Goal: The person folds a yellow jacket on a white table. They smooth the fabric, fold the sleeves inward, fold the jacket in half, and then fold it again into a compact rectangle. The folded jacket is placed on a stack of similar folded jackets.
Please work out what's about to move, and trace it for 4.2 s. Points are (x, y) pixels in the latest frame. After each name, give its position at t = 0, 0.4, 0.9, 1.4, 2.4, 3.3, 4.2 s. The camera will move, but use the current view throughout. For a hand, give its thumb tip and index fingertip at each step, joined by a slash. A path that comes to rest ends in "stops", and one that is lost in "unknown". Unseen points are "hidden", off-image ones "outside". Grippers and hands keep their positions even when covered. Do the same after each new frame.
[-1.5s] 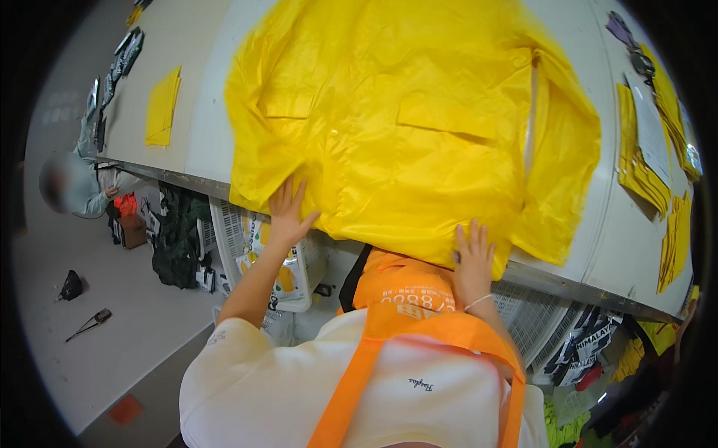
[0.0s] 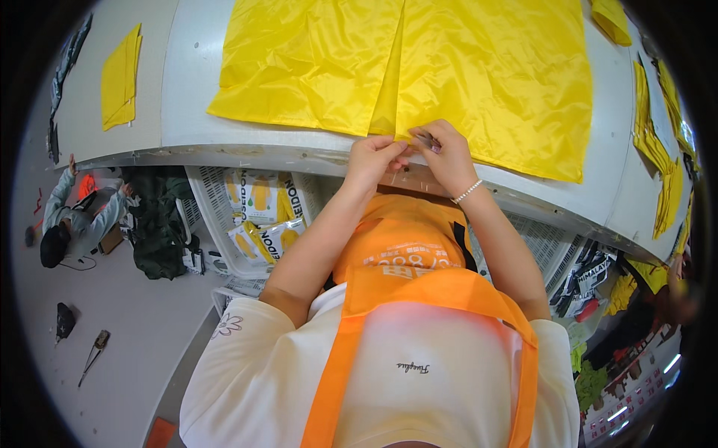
yellow jacket: (404, 73) (405, 70) (412, 58) (417, 51) (404, 53) (404, 45) (444, 47)
small thread snips: (426, 140) (430, 136) (454, 130) (458, 136) (434, 139) (402, 130) (440, 108)
left hand: (403, 142)/(407, 144) (407, 141)/(412, 146) (413, 129)/(414, 130) (426, 120)/(427, 119) (399, 154)/(407, 150) (373, 122)/(381, 123) (400, 88)/(400, 80)
right hand: (419, 142)/(418, 135) (420, 134)/(424, 124) (432, 121)/(437, 121) (448, 136)/(457, 125) (424, 147)/(430, 127) (400, 129)/(406, 114) (417, 107)/(438, 87)

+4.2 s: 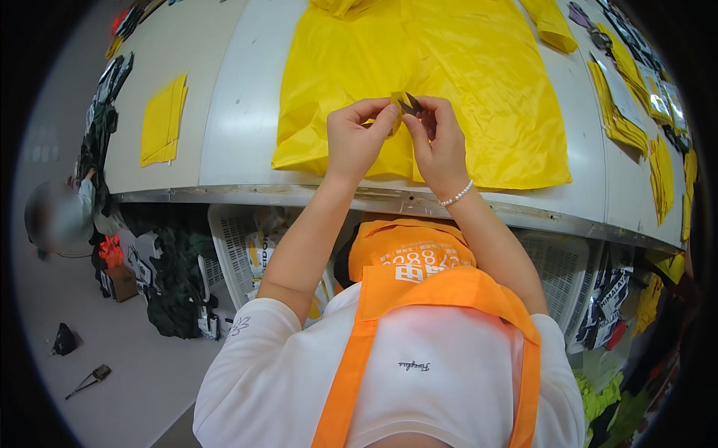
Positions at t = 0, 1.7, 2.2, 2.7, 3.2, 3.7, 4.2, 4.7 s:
yellow jacket: (415, 78) (465, 55) (411, 72) (424, 262) (567, 385) (345, 48) (315, 80) (335, 80)
small thread snips: (415, 108) (613, 162) stops
left hand: (393, 109)/(393, 107) (435, 235)/(424, 208) (495, 91)/(466, 73) outside (434, 433)/outside (200, 249)/(211, 233) (250, 134)/(225, 118) (231, 68)/(215, 59)
right hand: (406, 120)/(417, 106) (615, 96)/(617, 92) (493, 134)/(484, 110) (510, 175)/(504, 168) (629, 381)/(635, 372) unknown

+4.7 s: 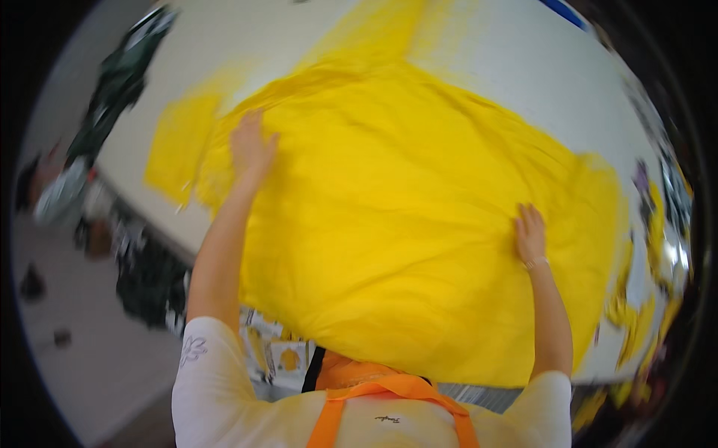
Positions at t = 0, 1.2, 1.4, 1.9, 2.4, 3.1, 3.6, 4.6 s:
yellow jacket: (398, 218) (448, 201) (407, 231) (386, 244) (440, 251) (491, 269) (440, 250) (420, 231)
left hand: (275, 133)/(256, 111) (277, 173)/(271, 147) (257, 240)/(245, 216) (231, 270)/(229, 267) (223, 282)/(238, 274) (187, 278)/(196, 279) (207, 306)/(216, 299) (242, 220)/(222, 210)
right hand: (518, 222)/(523, 206) (547, 266)/(558, 247) (463, 317)/(475, 294) (439, 313)/(454, 292) (534, 364)/(543, 371) (588, 354)/(587, 348) (561, 365)/(550, 358) (540, 296)/(553, 287)

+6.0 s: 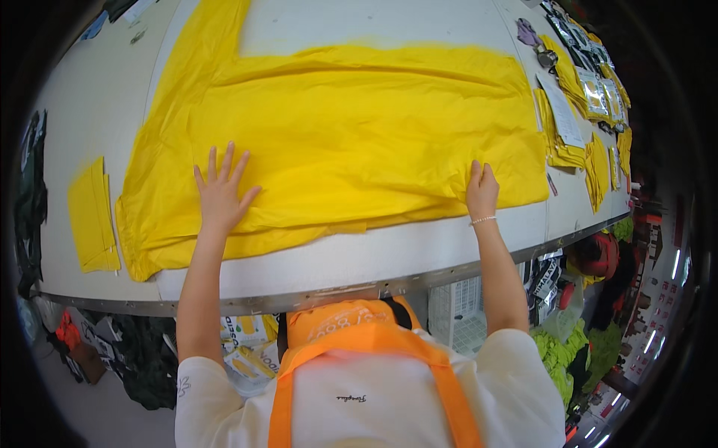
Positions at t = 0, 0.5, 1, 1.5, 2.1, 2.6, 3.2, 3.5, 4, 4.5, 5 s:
yellow jacket: (342, 151) (340, 136) (363, 123) (406, 144) (462, 144) (466, 169) (463, 164) (465, 164) (460, 163) (441, 176) (370, 192)
left hand: (243, 186)/(236, 154) (170, 108)/(151, 105) (171, 76)/(157, 80) (167, 232)/(152, 223) (388, 175)/(394, 151) (417, 213)/(419, 186) (445, 206)/(456, 183) (444, 206)/(455, 183) (432, 206)/(456, 190) (424, 212)/(447, 205) (442, 248)/(457, 221)
right hand: (475, 162)/(477, 175) (469, 82)/(463, 72) (494, 61)/(488, 55) (526, 162)/(524, 157) (547, 164)/(547, 154) (513, 210)/(516, 199) (479, 202)/(481, 199) (492, 194)/(490, 192) (546, 188)/(547, 192) (543, 206)/(555, 206) (514, 188)/(521, 181)

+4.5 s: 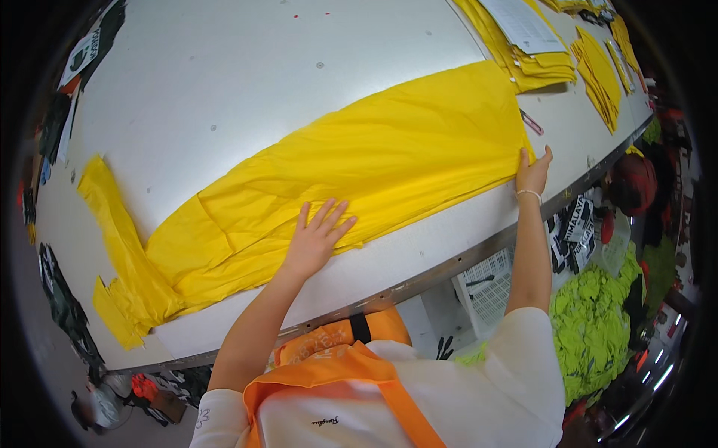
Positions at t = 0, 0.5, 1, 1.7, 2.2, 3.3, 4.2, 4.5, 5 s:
yellow jacket: (342, 179) (276, 228) (187, 266) (173, 296) (180, 309) (252, 236) (181, 299) (163, 301) (170, 277)
left hand: (327, 236)/(352, 218) (346, 281)/(350, 249) (144, 314)/(125, 309) (142, 309)/(133, 295) (136, 296)/(136, 295) (234, 249)/(202, 225) (228, 262)/(217, 230) (215, 263)/(217, 234) (222, 273)/(228, 257)
right hand: (527, 153)/(545, 148) (469, 145)/(479, 129) (106, 203)/(100, 195) (123, 25)/(139, 11) unknown

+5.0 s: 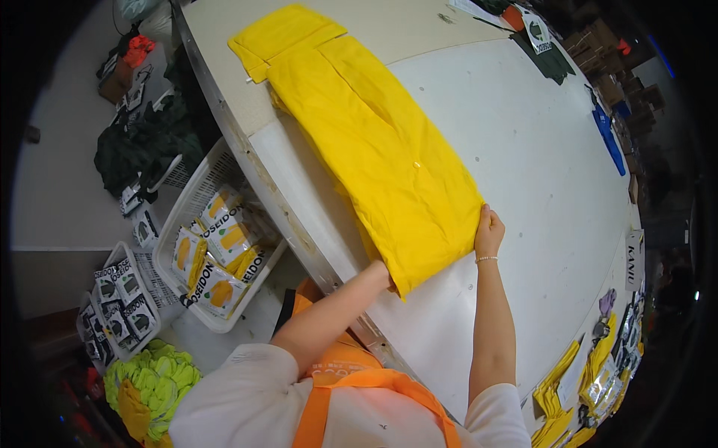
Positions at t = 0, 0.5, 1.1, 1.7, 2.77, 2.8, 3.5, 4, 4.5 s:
yellow jacket: (381, 162) (369, 170) (365, 131) (341, 97) (343, 112) (342, 111) (354, 96) (357, 134) (355, 130)
left hand: (411, 245)/(416, 244) (395, 288)/(395, 295) (333, 51)/(323, 50) (261, 84)/(263, 91) (298, 95)/(286, 86) (295, 96)/(280, 86) (263, 65)/(300, 83) (297, 110)/(283, 114) (290, 102)/(290, 107)
right hand: (485, 207)/(478, 217) (448, 188)/(461, 179) (331, 106)/(341, 98) (351, 81)/(367, 66) (372, 71)/(379, 78) (374, 69)/(382, 76) (388, 46)/(392, 67) (378, 78)/(386, 92) (388, 83)/(388, 88)

